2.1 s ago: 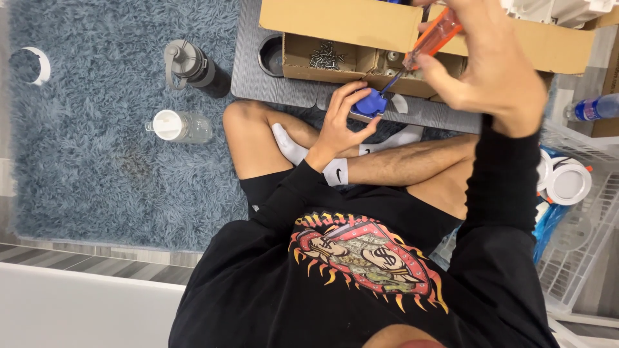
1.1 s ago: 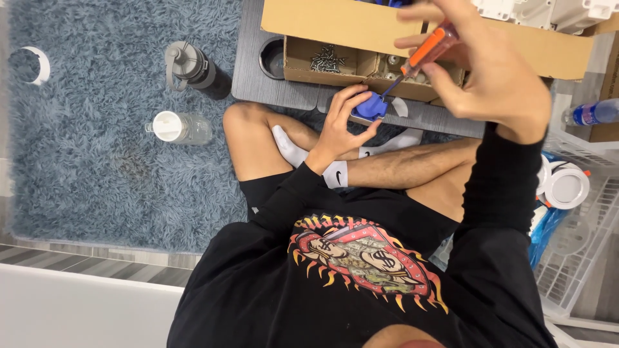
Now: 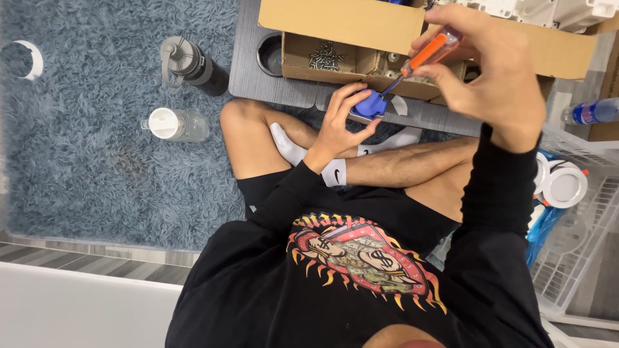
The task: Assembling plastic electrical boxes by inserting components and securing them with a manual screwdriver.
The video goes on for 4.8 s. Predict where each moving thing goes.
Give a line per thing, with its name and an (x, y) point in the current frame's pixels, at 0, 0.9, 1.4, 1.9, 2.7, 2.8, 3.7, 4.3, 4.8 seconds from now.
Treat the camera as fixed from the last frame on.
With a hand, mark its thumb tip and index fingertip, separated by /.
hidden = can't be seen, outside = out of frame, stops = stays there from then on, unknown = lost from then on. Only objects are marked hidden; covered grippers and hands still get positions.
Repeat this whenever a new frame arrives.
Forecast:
orange-handled screwdriver: (426, 54) (423, 72) (395, 77) (409, 81) (455, 138) (455, 137) (457, 142) (448, 144) (491, 123)
small metal screw: hidden hidden hidden hidden (341, 94) (345, 98) (343, 107) (342, 110) (357, 134)
left hand: (377, 120)/(369, 92) (378, 122)/(370, 94) (380, 123)/(370, 94) (382, 118)/(370, 89) (346, 103)/(344, 83) (345, 105)/(346, 92) (335, 111)/(341, 101) (335, 111)/(342, 105) (364, 145)/(360, 132)
right hand: (419, 68)/(430, 13) (419, 77)/(460, 65) (386, 80)/(406, 73) (405, 85)/(431, 80) (474, 146)/(500, 143) (474, 147)/(501, 143) (471, 152)/(496, 145) (462, 152)/(489, 147) (503, 120)/(584, 106)

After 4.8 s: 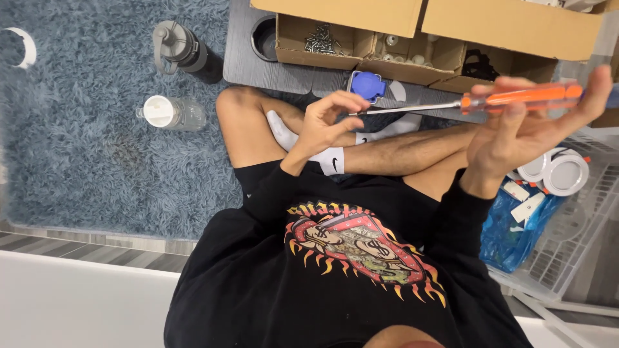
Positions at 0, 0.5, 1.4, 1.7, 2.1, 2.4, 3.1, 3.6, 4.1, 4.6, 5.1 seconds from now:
orange-handled screwdriver: (495, 100) (460, 70) (433, 53) (422, 53) stops
small metal screw: (354, 114) (379, 95) (372, 89) (371, 88) (370, 90) hidden hidden hidden hidden hidden hidden
left hand: (361, 126)/(357, 112) (375, 109)/(370, 82) (373, 99)/(370, 75) stops
right hand: (507, 97)/(594, 78) (486, 60)/(573, 54) (402, 45)/(471, 4) (428, 58)/outside (407, 62)/(444, 1) (384, 46)/(446, 0) (404, 63)/(441, 3) (390, 49)/outside (400, 63)/(430, 6) (406, 57)/outside (403, 61)/(430, 8)

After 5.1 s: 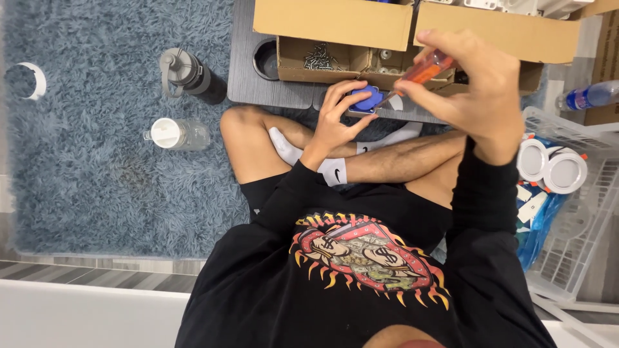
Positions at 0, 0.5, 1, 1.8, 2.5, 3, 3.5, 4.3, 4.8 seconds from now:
orange-handled screwdriver: (418, 74) (411, 84) (410, 73) (407, 88) (406, 85) (413, 77) (409, 74) (413, 72) (440, 67)
left hand: (375, 117)/(370, 94) (374, 114)/(370, 92) (374, 114)/(371, 91) (374, 115)/(369, 93) (374, 115)/(370, 93) (373, 115)/(369, 91) (372, 114)/(368, 90) (373, 148)/(375, 147) (379, 148)/(354, 137)
right hand: (399, 79)/(421, 31) (416, 104)/(406, 38) (385, 79)/(410, 29) (417, 100)/(404, 53) (409, 99)/(409, 51) (379, 70)/(420, 37) (395, 83)/(415, 39) (398, 82)/(419, 36) (429, 65)/(473, 29)

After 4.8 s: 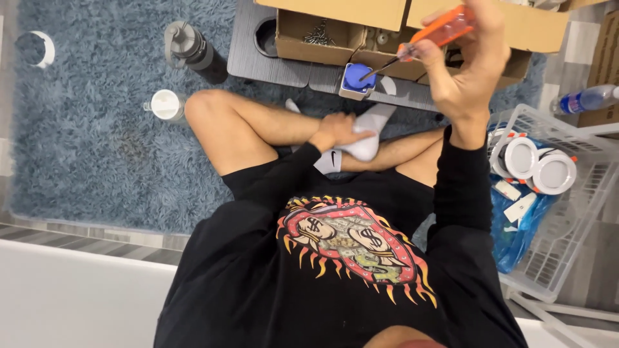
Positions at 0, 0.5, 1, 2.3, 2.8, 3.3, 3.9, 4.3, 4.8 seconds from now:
orange-handled screwdriver: (427, 38) (458, 99) (431, 87) (387, 55) (438, 103) (431, 125) (429, 130) (422, 132) (416, 132)
small metal screw: hidden hidden hidden hidden (326, 53) (327, 95) (323, 105) (321, 105) (312, 107)
left hand: (372, 135)/(347, 123) (353, 177)/(341, 164) (354, 175)/(354, 162) (353, 163)/(356, 154) (317, 91)/(307, 57) (323, 99)/(332, 86) (316, 104)/(322, 100) (311, 104)/(318, 101) (306, 105)/(311, 103)
right hand: (418, 38)/outside (483, 103)/(514, 99) (450, 97)/(478, 93) (391, 63)/(412, 49) (452, 113)/(478, 107) (453, 131)/(477, 122) (451, 137)/(468, 130) (443, 138)/(460, 131) (435, 138)/(456, 131)

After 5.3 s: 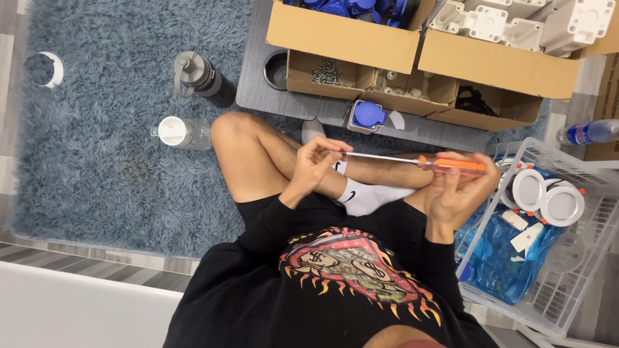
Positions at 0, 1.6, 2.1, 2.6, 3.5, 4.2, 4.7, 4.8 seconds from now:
orange-handled screwdriver: (438, 162) hidden (346, 87) (366, 80) (367, 89) (378, 83) (375, 87) (374, 89)
right hand: (463, 167)/(486, 155) (356, 132)/(376, 111) (358, 131)/(376, 111) stops

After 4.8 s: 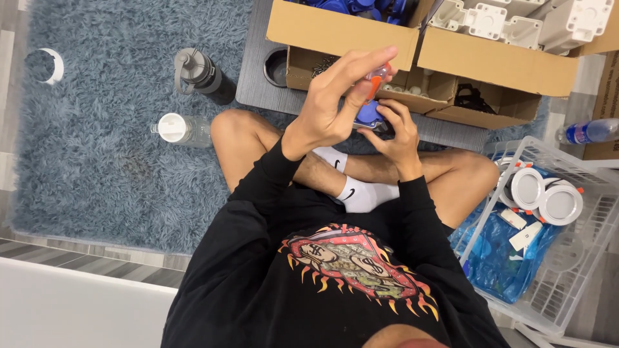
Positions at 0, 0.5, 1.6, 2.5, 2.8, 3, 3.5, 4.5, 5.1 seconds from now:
left hand: (374, 86)/(390, 54) (379, 88)/(396, 58) (385, 94)/(395, 62) (380, 88)/(393, 61) (390, 99)/(392, 66) (375, 86)/(391, 59) (374, 86)/(390, 57) (375, 92)/(394, 63) (384, 98)/(395, 68)

